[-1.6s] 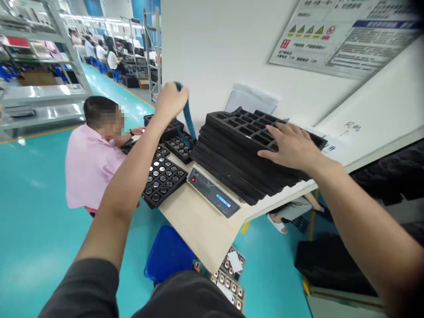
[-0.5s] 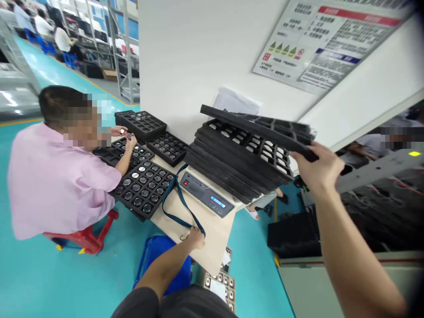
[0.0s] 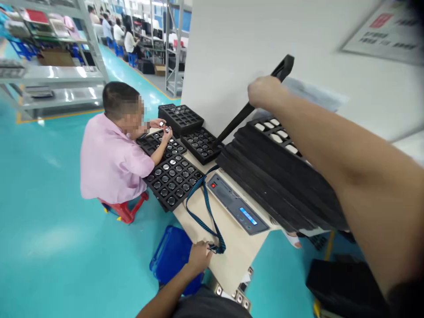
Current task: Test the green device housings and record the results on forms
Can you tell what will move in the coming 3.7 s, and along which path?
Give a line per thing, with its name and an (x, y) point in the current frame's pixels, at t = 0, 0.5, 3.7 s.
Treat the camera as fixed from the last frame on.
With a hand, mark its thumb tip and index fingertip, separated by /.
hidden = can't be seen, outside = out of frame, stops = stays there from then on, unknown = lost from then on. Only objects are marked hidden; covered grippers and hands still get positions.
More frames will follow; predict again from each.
empty black foam cover tray: (276, 134) (240, 137) (255, 161)
left hand: (211, 252)/(210, 249) (173, 263)/(174, 262) unknown

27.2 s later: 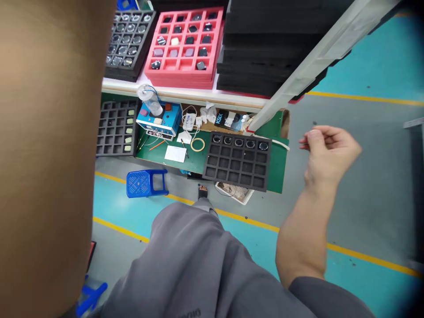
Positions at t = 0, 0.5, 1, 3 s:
right hand: (309, 134)/(311, 131) (176, 201)/(179, 200) (192, 192)/(194, 195) (213, 176)/(213, 177)

